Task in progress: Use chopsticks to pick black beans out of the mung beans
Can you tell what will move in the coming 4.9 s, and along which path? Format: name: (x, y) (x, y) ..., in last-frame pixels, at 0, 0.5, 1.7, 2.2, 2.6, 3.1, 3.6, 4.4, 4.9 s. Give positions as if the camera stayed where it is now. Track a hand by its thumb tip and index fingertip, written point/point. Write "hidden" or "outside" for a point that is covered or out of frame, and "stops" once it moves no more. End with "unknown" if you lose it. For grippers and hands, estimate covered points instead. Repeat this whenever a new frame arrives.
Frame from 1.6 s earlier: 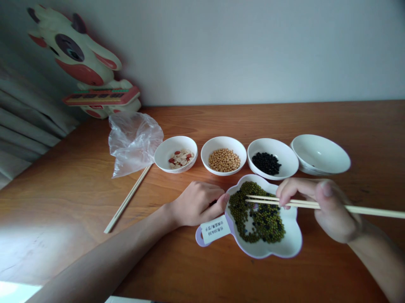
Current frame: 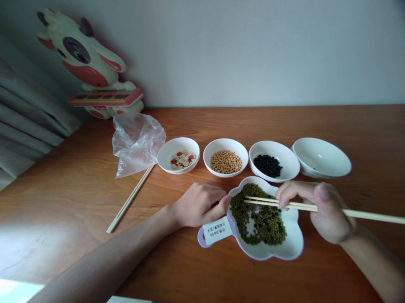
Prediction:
pair of wooden chopsticks: (314, 208) (333, 181) (317, 207) (328, 201) (338, 196) (323, 202) (322, 203) (318, 209) (327, 203)
right hand: (324, 190)/(285, 211) outside/(323, 181) (327, 190)/(292, 212) unknown

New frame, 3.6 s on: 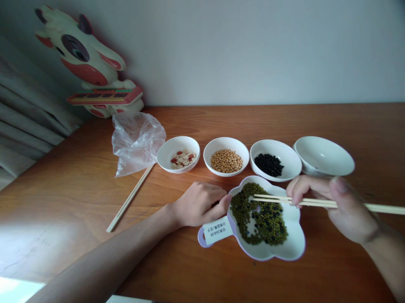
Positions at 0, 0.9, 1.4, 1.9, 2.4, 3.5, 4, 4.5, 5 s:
pair of wooden chopsticks: (325, 203) (320, 208) (330, 203) (334, 203) (328, 205) (321, 207) (340, 196) (326, 209) (317, 206)
right hand: (346, 181)/(299, 209) (331, 190)/(295, 214) (378, 182)/(310, 208) (372, 183)/(310, 205) (342, 185)/(299, 210) (330, 189)/(292, 212) outside/(324, 197) (344, 190)/(294, 212) (326, 188)/(288, 208)

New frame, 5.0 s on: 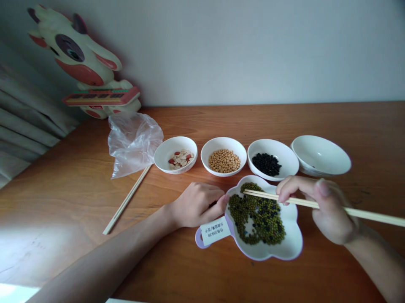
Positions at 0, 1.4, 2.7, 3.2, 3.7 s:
pair of wooden chopsticks: (314, 205) (311, 211) (312, 208) (335, 179) (302, 211)
right hand: (322, 187)/(285, 208) (317, 193)/(282, 214) (320, 189)/(284, 211) outside/(324, 177) (313, 196)/(279, 212)

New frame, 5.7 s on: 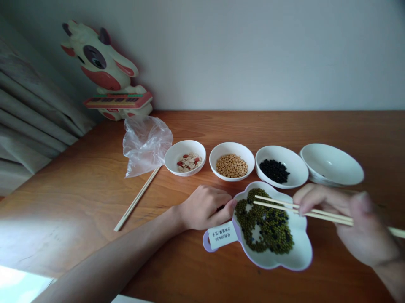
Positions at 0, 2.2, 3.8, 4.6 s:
pair of wooden chopsticks: (329, 216) (349, 205) (324, 221) hidden
right hand: (379, 200)/(308, 218) outside/(323, 206) (337, 206)/(296, 223) unknown

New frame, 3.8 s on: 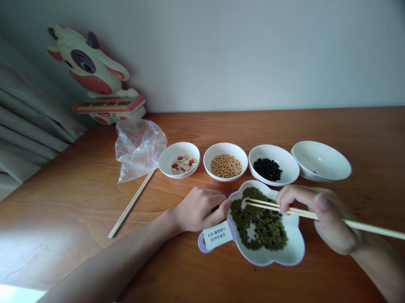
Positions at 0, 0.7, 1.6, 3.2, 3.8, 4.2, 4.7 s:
pair of wooden chopsticks: (314, 215) hidden (317, 211) (314, 213) (312, 210) (323, 215) (312, 222)

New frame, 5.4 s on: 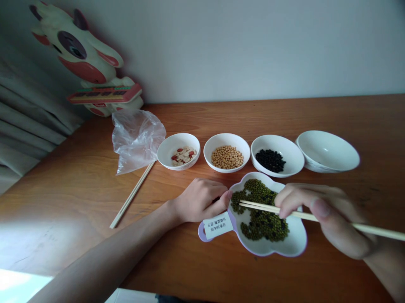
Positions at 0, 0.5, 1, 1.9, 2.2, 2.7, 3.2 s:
pair of wooden chopsticks: (312, 217) (312, 215) (313, 215) (317, 214) (309, 214) (304, 216) (303, 216)
right hand: (313, 207)/(287, 224) (323, 204)/(286, 220) unknown

